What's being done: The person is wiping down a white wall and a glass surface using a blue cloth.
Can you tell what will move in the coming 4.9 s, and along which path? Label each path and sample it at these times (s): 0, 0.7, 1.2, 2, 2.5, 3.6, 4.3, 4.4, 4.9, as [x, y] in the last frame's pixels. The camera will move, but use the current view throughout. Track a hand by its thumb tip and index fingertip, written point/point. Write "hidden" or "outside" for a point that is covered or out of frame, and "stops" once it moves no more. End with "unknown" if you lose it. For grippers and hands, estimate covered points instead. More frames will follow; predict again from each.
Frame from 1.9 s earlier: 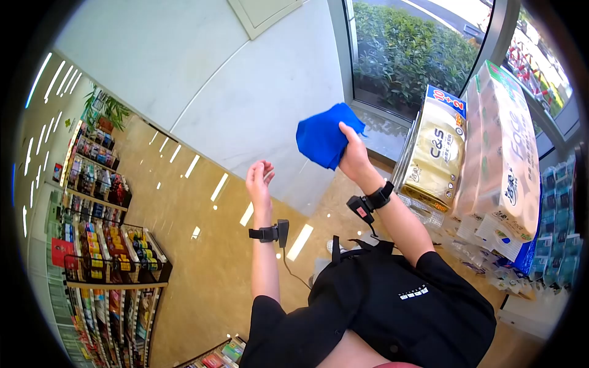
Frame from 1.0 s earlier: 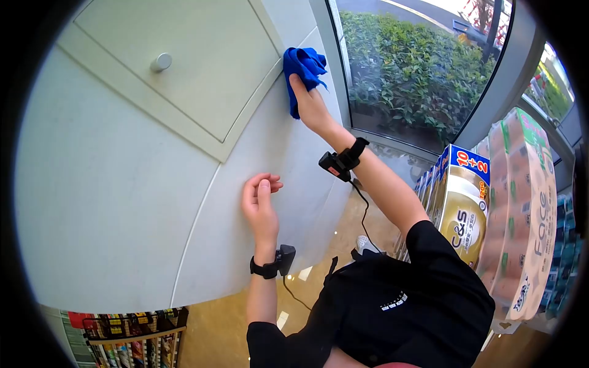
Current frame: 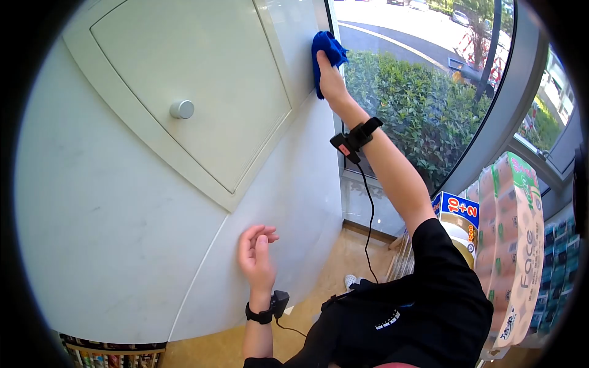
blue cleaning cloth: [326, 55] outside outside [316, 86] [300, 50] outside outside outside [313, 86]
left hand: [262, 237]/[262, 227] [252, 249]/[251, 237] [252, 249]/[252, 237] [250, 248]/[251, 235] [252, 245]/[254, 234] [248, 252]/[248, 239] stops
right hand: [320, 52]/[318, 47] outside [296, 17]/[292, 3] [307, 112]/[304, 91] [296, 80]/[288, 55] unknown

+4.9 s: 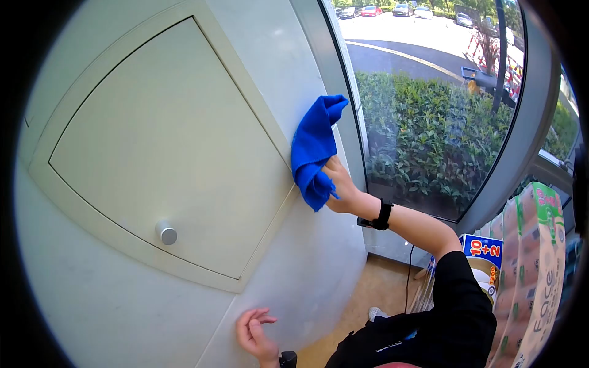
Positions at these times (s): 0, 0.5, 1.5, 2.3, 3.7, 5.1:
blue cleaning cloth: [315, 149] [290, 125] [222, 165] [266, 268] [336, 141] [344, 167]
left hand: [252, 321]/[254, 310] [248, 330]/[249, 318] [241, 352]/[240, 341] [243, 360]/[245, 351] [245, 345]/[247, 337] [260, 325]/[264, 320]
right hand: [314, 184]/[303, 162] [289, 162]/[277, 130] [238, 212]/[207, 183] [266, 292]/[252, 274] [324, 157]/[321, 144] [339, 183]/[333, 168]

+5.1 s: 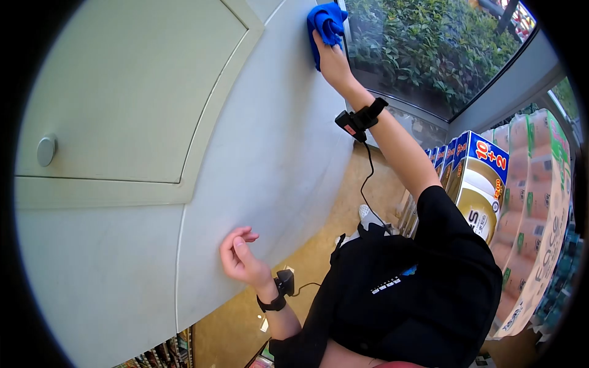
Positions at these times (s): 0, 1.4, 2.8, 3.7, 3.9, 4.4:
blue cleaning cloth: [325, 27] [342, 146] [291, 65] [337, 146] [335, 161] [329, 164]
left hand: [236, 240]/[239, 232] [241, 222]/[244, 218] [244, 220]/[249, 213] [247, 220]/[251, 214] [248, 218]/[252, 214] [252, 218]/[257, 214]
right hand: [319, 47]/[310, 28] [342, 136]/[333, 143] [289, 103]/[273, 76] [336, 139]/[329, 145] [333, 152]/[326, 158] [329, 155]/[321, 163]

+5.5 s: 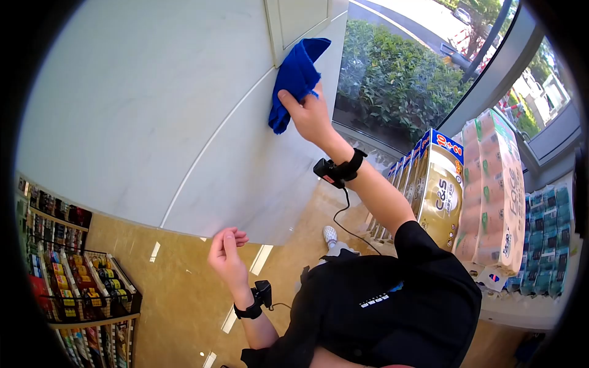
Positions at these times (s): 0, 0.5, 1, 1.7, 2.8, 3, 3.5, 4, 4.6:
blue cleaning cloth: [295, 79] [271, 108] [275, 103] [199, 211] [255, 167] [273, 156] [301, 110] [283, 86] [203, 200]
left hand: [228, 232]/[235, 229] [228, 246]/[234, 242] [225, 257]/[231, 252] [220, 279]/[226, 273] [222, 278]/[228, 272] [216, 273]/[212, 261] [213, 249]/[183, 234] [188, 239]/[166, 219] [183, 246]/[172, 224]
right hand: [282, 93]/[287, 77] [259, 119]/[263, 92] [262, 110]/[265, 93] [198, 230]/[189, 214] [244, 173]/[247, 157] [263, 157]/[268, 140] [294, 103]/[297, 96] [269, 93]/[271, 78] [207, 227]/[188, 208]

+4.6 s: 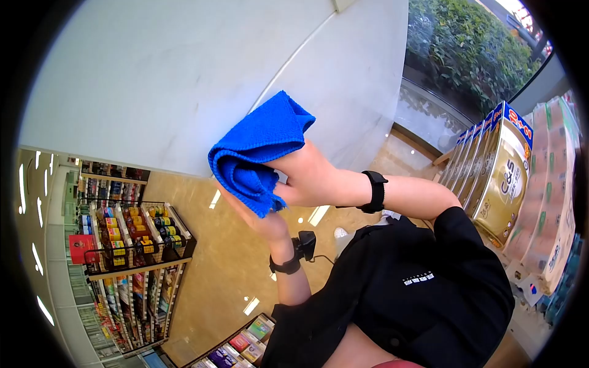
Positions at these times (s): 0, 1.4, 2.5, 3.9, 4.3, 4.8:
blue cleaning cloth: [258, 150] [266, 182] [334, 189] [332, 170] [287, 145] [310, 136]
left hand: [236, 197]/[227, 174] [246, 204]/[249, 195] [267, 180]/[259, 186] [259, 184]/[262, 186] [264, 184]/[262, 192] [265, 184]/[264, 191]
right hand: [262, 179]/[240, 158] [259, 190]/[262, 176] [331, 185]/[327, 185] [323, 168]/[330, 160] [267, 164]/[278, 140] [290, 144]/[295, 134]

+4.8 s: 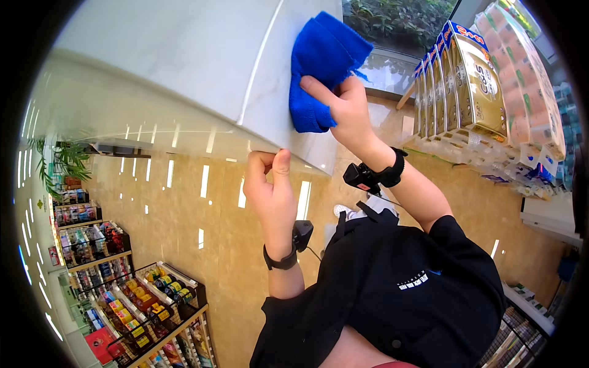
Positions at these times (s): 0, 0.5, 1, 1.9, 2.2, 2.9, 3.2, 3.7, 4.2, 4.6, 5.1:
blue cleaning cloth: [323, 67] [335, 117] [333, 145] [335, 66] [339, 2] [334, 31] [339, 62] [339, 96] [341, 92] [342, 30] outside
left hand: [283, 151]/[280, 166] [286, 154]/[278, 158] [277, 166]/[260, 161] [278, 163]/[254, 161] [281, 153]/[264, 152] [275, 142]/[259, 156] [272, 145]/[257, 164] [281, 134]/[254, 157] [282, 141]/[251, 159] [279, 151]/[249, 165] [285, 142]/[262, 149]
right hand: [304, 83]/[302, 74] [329, 121]/[329, 119] [332, 144]/[332, 137] [329, 61]/[329, 58] [336, 12]/[325, 2] [327, 40]/[328, 35] [334, 61]/[336, 59] [336, 95]/[336, 95] [339, 89]/[336, 88] [339, 28]/[337, 27] outside

